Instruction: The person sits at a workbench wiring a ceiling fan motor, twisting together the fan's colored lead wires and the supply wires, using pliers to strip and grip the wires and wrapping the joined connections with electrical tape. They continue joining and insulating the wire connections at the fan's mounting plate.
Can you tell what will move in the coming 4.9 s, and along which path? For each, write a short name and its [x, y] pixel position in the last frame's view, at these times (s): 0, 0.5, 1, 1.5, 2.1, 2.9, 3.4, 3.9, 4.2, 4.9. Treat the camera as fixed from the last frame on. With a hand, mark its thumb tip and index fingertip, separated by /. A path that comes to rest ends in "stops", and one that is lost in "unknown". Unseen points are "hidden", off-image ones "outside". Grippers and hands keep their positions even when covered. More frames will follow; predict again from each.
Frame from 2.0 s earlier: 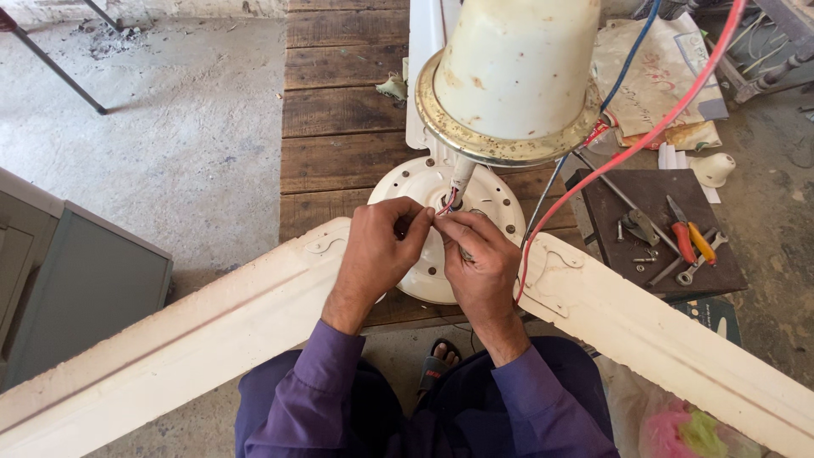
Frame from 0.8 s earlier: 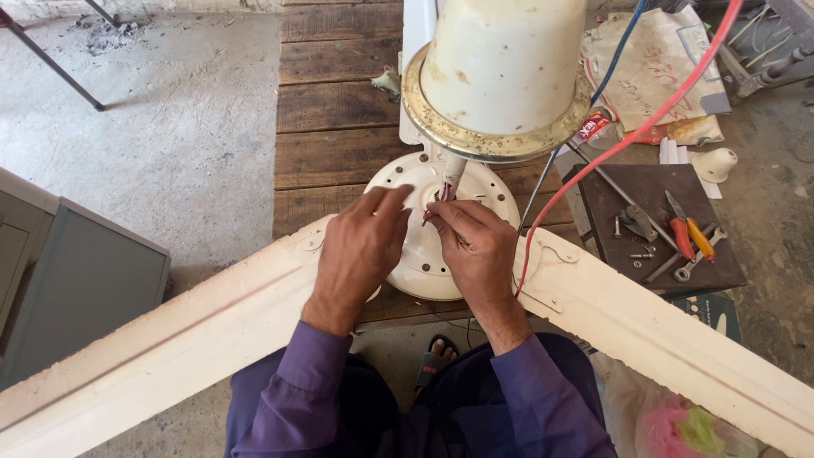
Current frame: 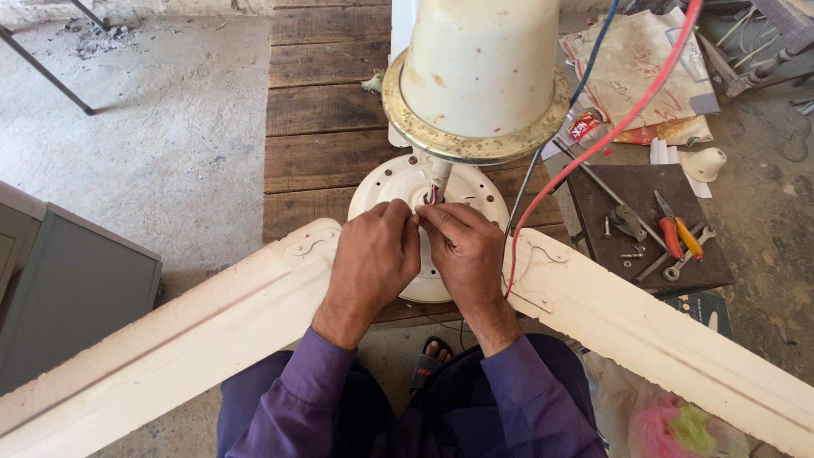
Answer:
left hand: [411, 222]/[403, 228] [405, 215]/[416, 235] [413, 234]/[408, 218] [410, 218]/[414, 232] [411, 226]/[403, 232] [413, 218]/[406, 230] [396, 210]/[401, 234] [405, 232]/[405, 216] [411, 222]/[401, 231] [405, 229]/[394, 217]

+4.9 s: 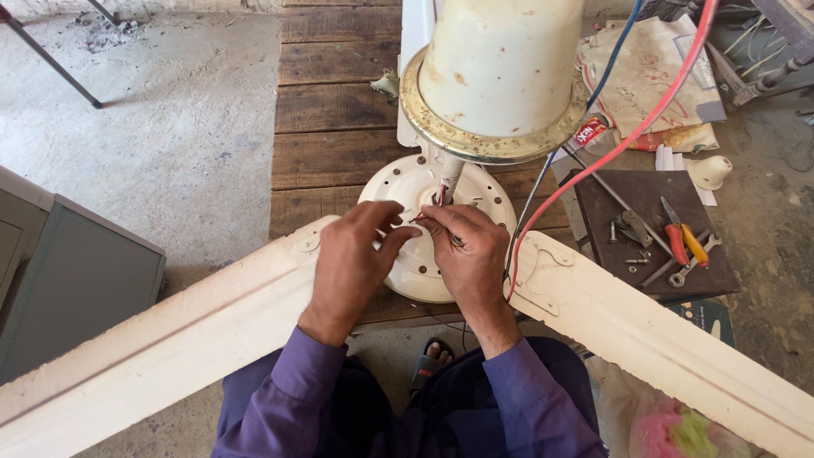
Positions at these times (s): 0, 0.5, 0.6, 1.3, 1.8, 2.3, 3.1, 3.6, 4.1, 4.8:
red and yellow handled pliers: [679, 233] [679, 233] [679, 233] [679, 233] [679, 233] [679, 233] [678, 232] [762, 208] [531, 335] [438, 311]
small yellow electrical tape roll: hidden hidden hidden hidden [377, 236] [415, 271] [465, 282] [507, 293] hidden hidden
left hand: [410, 227]/[399, 215] [411, 221]/[406, 227] [409, 215]/[408, 228] [411, 223]/[402, 218] [400, 215]/[394, 228] [393, 223]/[432, 244] [671, 280]/[664, 277] [535, 315]/[537, 332] [399, 211]/[410, 233] [429, 221]/[431, 231]
right hand: [424, 217]/[425, 206] [422, 217]/[424, 204] [422, 216]/[424, 205] [422, 216]/[424, 204] [417, 224]/[430, 194] [404, 299]/[414, 224] [668, 242]/[696, 237] [767, 201]/[744, 217] [545, 348]/[486, 359] [442, 309]/[393, 319]

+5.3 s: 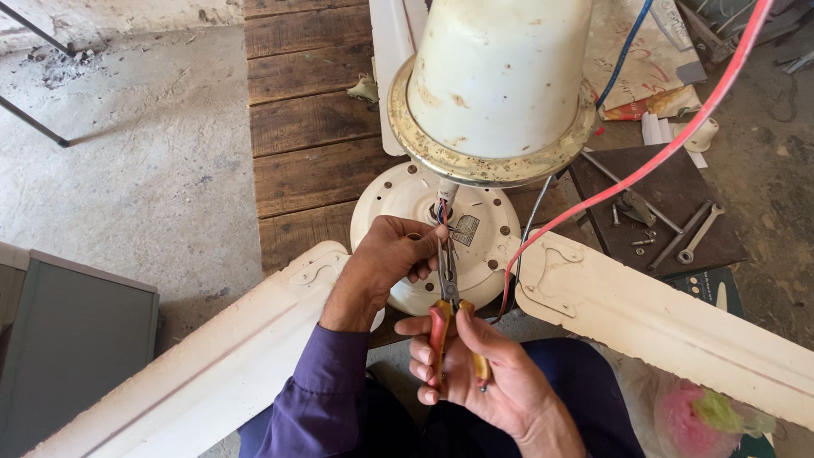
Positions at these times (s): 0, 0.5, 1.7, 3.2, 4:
red and yellow handled pliers: [452, 309] [458, 297] [488, 280] [483, 290] [468, 312]
right hand: [466, 304]/[402, 328] [463, 301]/[448, 335] [477, 301]/[497, 322] [471, 314]/[490, 328] [483, 303]/[450, 327]

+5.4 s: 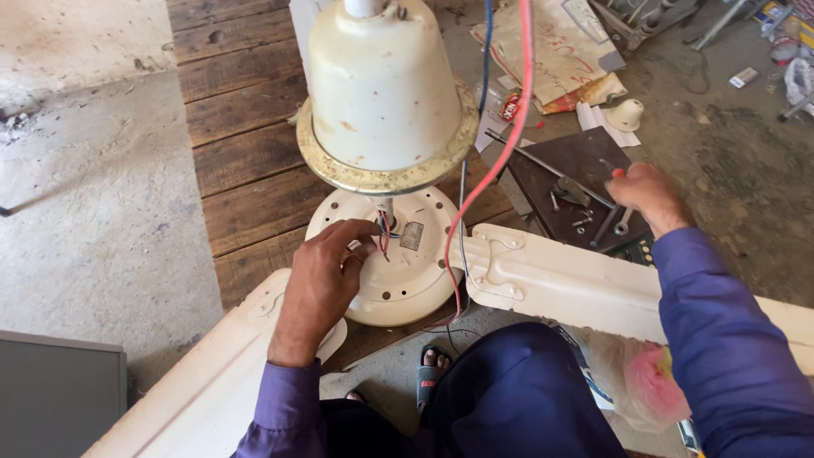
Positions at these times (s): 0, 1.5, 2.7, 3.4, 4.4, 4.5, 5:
red and yellow handled pliers: [619, 176] [591, 196] stops
small yellow electrical tape roll: hidden [347, 257] [347, 260] [330, 275] [399, 259] [394, 257] [387, 262]
left hand: [373, 246]/[375, 229] [386, 259]/[388, 248] [388, 260]/[389, 247] [283, 229]/[335, 208] [358, 262]/[376, 241] [359, 260]/[374, 240] [358, 256]/[370, 232]
right hand: [609, 182]/[624, 187] [388, 256]/[388, 246] [384, 251]/[387, 246] [376, 274]/[378, 266] [403, 259]/[407, 249] [392, 265]/[401, 256] [385, 274]/[391, 264]

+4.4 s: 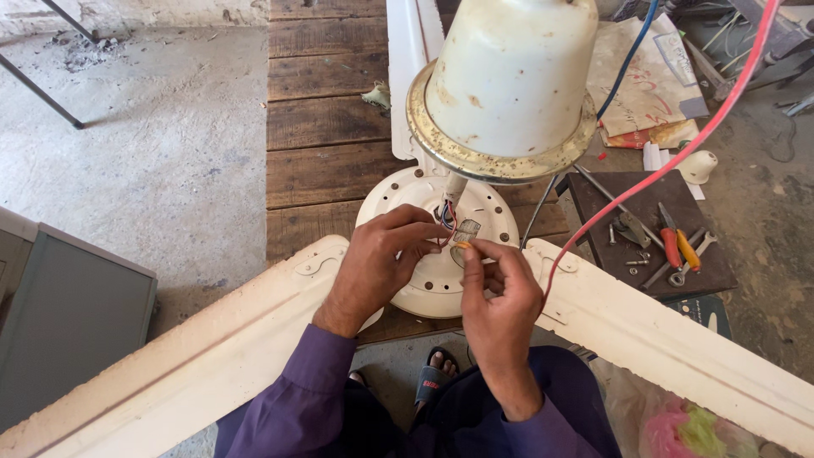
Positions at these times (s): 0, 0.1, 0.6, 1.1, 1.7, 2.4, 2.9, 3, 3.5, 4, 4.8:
small yellow electrical tape roll: [462, 252] [457, 249] [449, 252] [446, 254] [446, 252] [449, 251] [451, 249] [451, 248] [439, 254] [422, 266] [424, 214]
left hand: [421, 245]/[446, 229] [423, 244]/[444, 227] [423, 239]/[442, 219] [429, 235]/[429, 231] [423, 238]/[431, 225] [417, 236]/[423, 227] stops
right hand: [467, 253]/[471, 245] [455, 256]/[464, 250] [444, 263]/[453, 255] [442, 262]/[449, 261] [439, 262]/[447, 263] [434, 266]/[448, 257] [436, 259]/[456, 237] [437, 261]/[456, 229] [429, 263]/[441, 251] [416, 276]/[426, 261] [417, 227]/[429, 207]

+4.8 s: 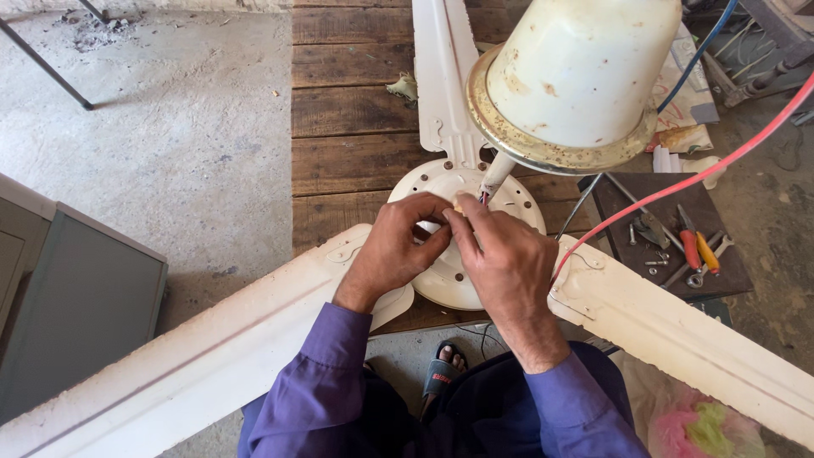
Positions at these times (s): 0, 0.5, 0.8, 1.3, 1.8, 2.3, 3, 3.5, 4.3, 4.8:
small yellow electrical tape roll: [458, 205] [461, 222] [463, 231] [467, 247] [471, 246] [487, 243] [472, 207] [465, 221] [456, 227] [468, 211]
left hand: [452, 229]/[453, 218] [455, 226]/[463, 219] [457, 223]/[462, 216] [451, 225]/[462, 219] [455, 235]/[460, 224] [455, 235]/[459, 227] [452, 237]/[457, 223] [458, 252]/[447, 250] [446, 220]/[448, 239] [465, 225]/[460, 218]
right hand: [449, 218]/[464, 198] [491, 247]/[468, 208] [489, 231]/[466, 208] [491, 230]/[478, 218] [468, 253]/[481, 244] [478, 253]/[486, 253] [472, 232]/[469, 208] [497, 235]/[468, 207] [512, 242]/[477, 224] [505, 244]/[472, 226]

